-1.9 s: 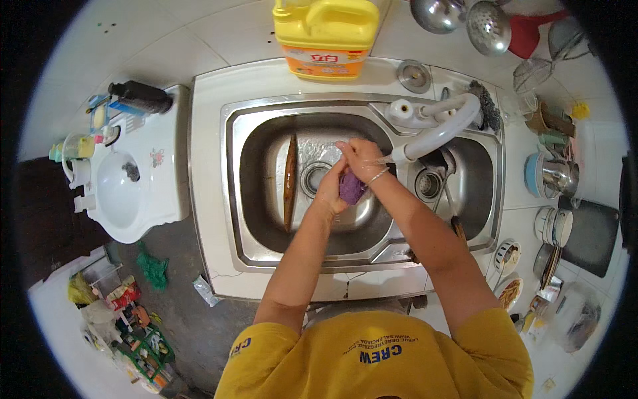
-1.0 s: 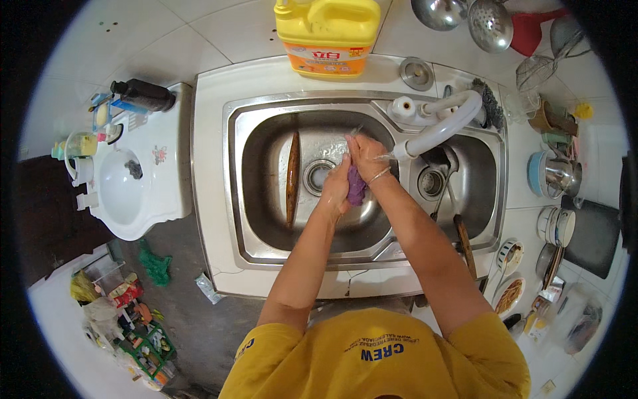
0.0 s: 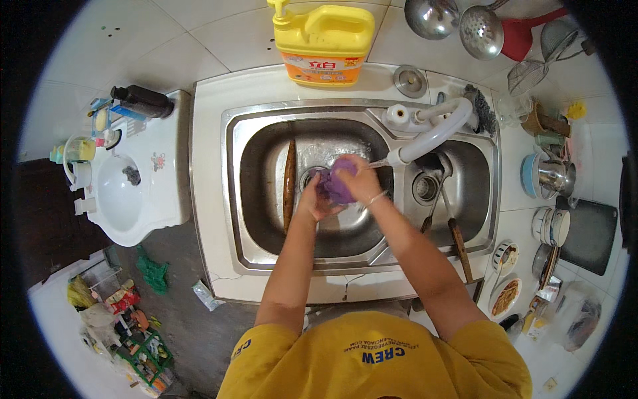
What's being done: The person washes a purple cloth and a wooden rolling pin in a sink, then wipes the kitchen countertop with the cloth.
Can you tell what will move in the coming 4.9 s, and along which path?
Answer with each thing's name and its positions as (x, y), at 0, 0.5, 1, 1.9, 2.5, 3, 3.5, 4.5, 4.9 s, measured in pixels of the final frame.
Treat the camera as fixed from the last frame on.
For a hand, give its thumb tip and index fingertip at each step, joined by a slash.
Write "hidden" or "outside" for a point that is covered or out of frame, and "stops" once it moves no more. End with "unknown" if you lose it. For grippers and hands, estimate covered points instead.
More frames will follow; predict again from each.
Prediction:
purple cloth: (338, 182) (335, 166) (331, 199) (348, 179) (363, 162) (333, 173) (341, 175) (345, 185) (353, 186)
left hand: (320, 174)/(334, 176) (329, 159)/(341, 159) (321, 166)/(337, 166) (364, 174)/(361, 161) (348, 147)/(345, 133) (298, 166)/(302, 153) (327, 191)/(336, 191) (355, 192)/(346, 175) (351, 195)/(346, 183)
right hand: (337, 172)/(339, 160) (324, 187)/(330, 185) (323, 196)/(324, 184) (338, 178)/(337, 176) (390, 125)/(390, 106) (346, 179)/(345, 169) (347, 165)/(354, 148) (362, 193)/(358, 179) (359, 206)/(368, 201)

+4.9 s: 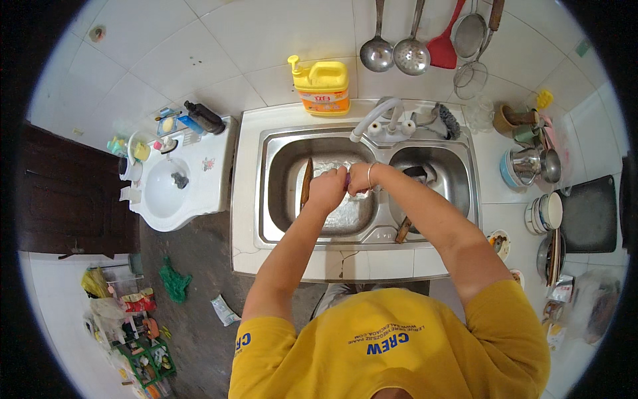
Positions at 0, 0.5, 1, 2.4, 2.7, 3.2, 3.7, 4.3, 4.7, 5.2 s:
purple cloth: (347, 180) (338, 197) (338, 174) (320, 214) (336, 202) (332, 193) (311, 183) (273, 211) (266, 241) (266, 241)
left hand: (345, 186)/(341, 176) (347, 200)/(351, 201) (347, 186)/(339, 180) (325, 205)/(323, 200) (337, 213)/(327, 200) (310, 202)/(313, 199) (250, 189)/(252, 188) (223, 202)/(228, 202) (268, 207)/(265, 200) (314, 208)/(305, 204)
right hand: (352, 195)/(359, 193) (351, 193)/(329, 180) (344, 169)/(342, 163) (355, 209)/(350, 200) (346, 196)/(348, 202) (345, 179)/(335, 173) (373, 159)/(370, 155) (349, 204)/(347, 202) (342, 213)/(342, 211) (386, 159)/(390, 156)

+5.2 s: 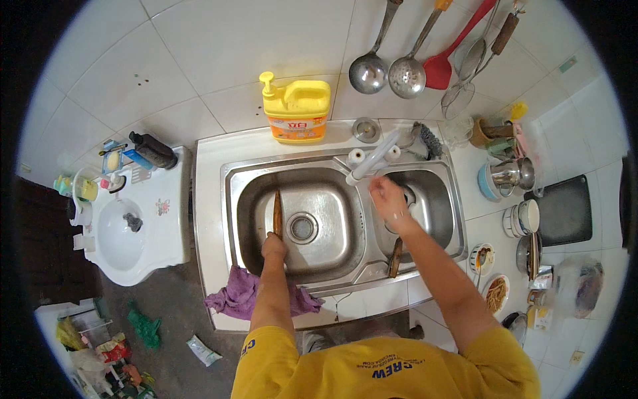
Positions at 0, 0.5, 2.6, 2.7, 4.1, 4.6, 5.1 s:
wooden rolling pin: (277, 217) (323, 185) (340, 204) (342, 204) (298, 187) (310, 188) (307, 209)
left hand: (284, 241)/(274, 238) (343, 203)/(338, 192) (283, 180)/(297, 188) (283, 180)/(297, 189) (296, 176)/(313, 183) (310, 181)/(321, 179) (306, 205)/(311, 202)
right hand: (369, 188)/(370, 183) (350, 159)/(351, 150) (372, 226)/(386, 225) (371, 225)/(386, 227) (332, 194)/(343, 195) (363, 168)/(354, 160) (352, 158)/(353, 144)

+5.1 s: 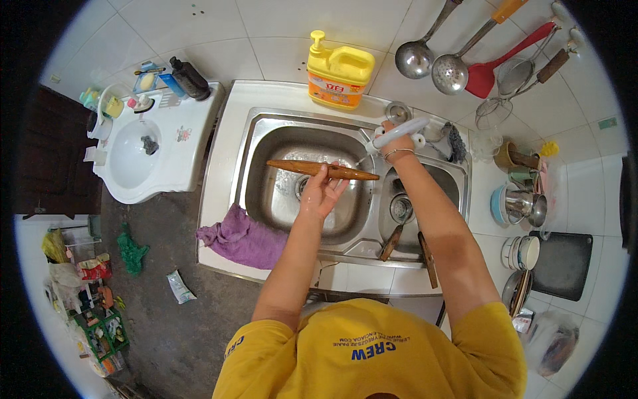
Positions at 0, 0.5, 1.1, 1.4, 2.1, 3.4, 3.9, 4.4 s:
wooden rolling pin: (323, 171) (319, 170) (335, 182) (303, 174) (297, 171) (295, 171) (300, 174) (302, 175)
left hand: (323, 166)/(329, 165) (317, 168)/(316, 161) (279, 168)/(286, 164) (329, 185)/(323, 176) (312, 187)/(308, 168) (308, 184)/(310, 171) (312, 189)/(315, 177) (314, 188)/(316, 177)
right hand: (380, 138)/(384, 126) (370, 181)/(368, 190) (388, 189)/(384, 198) (360, 191)/(355, 198) (357, 202)/(351, 197) (328, 201)/(334, 194) (333, 203)/(338, 198) (334, 204)/(339, 199)

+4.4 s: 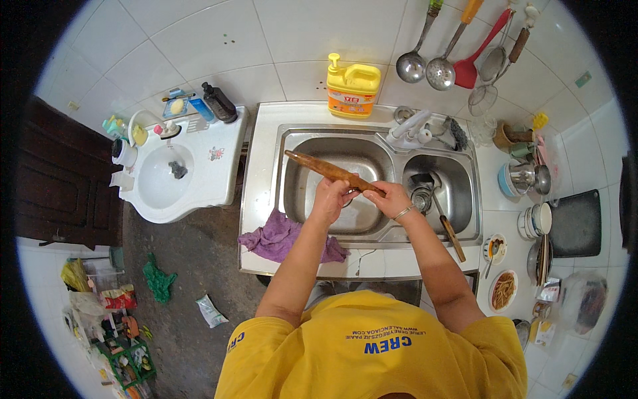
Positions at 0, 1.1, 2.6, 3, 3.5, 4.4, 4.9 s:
wooden rolling pin: (335, 173) (338, 173) (357, 186) (359, 189) (362, 194) (340, 151) (342, 146)
left hand: (347, 181)/(347, 173) (351, 182)/(351, 175) (354, 188)/(353, 181) (357, 192)/(354, 186) (357, 197)/(355, 190) (349, 165)/(349, 158) (355, 163)/(356, 158)
right hand: (365, 193)/(368, 191) (369, 194)/(372, 195) (381, 190)/(389, 187) (382, 193)/(390, 191) (382, 196)/(391, 196) (375, 173)/(374, 182) (372, 176)/(371, 186)

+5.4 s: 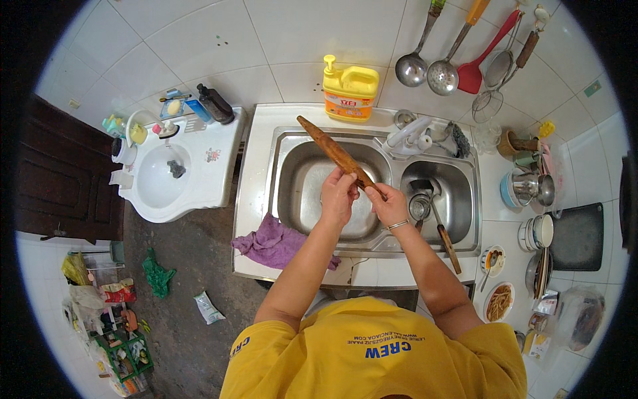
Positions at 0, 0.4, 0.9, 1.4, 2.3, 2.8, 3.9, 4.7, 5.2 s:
wooden rolling pin: (338, 155) (337, 159) (345, 154) (345, 164) (360, 183) (363, 185) (382, 175) (382, 167) (371, 170)
left hand: (353, 173)/(354, 169) (350, 169)/(354, 168) (365, 172)/(362, 168) (333, 148)/(343, 154) (345, 163)/(353, 168) (347, 165)/(355, 169) (376, 164)/(378, 170) (333, 156)/(342, 161) (312, 163)/(326, 163)
right hand: (367, 190)/(367, 191) (366, 192)/(369, 189) (372, 190)/(377, 190) (373, 195)/(373, 199) (373, 190)/(366, 191) (369, 192)/(367, 192) (383, 143)/(387, 141) (359, 164)/(361, 161) (367, 169)/(370, 164)

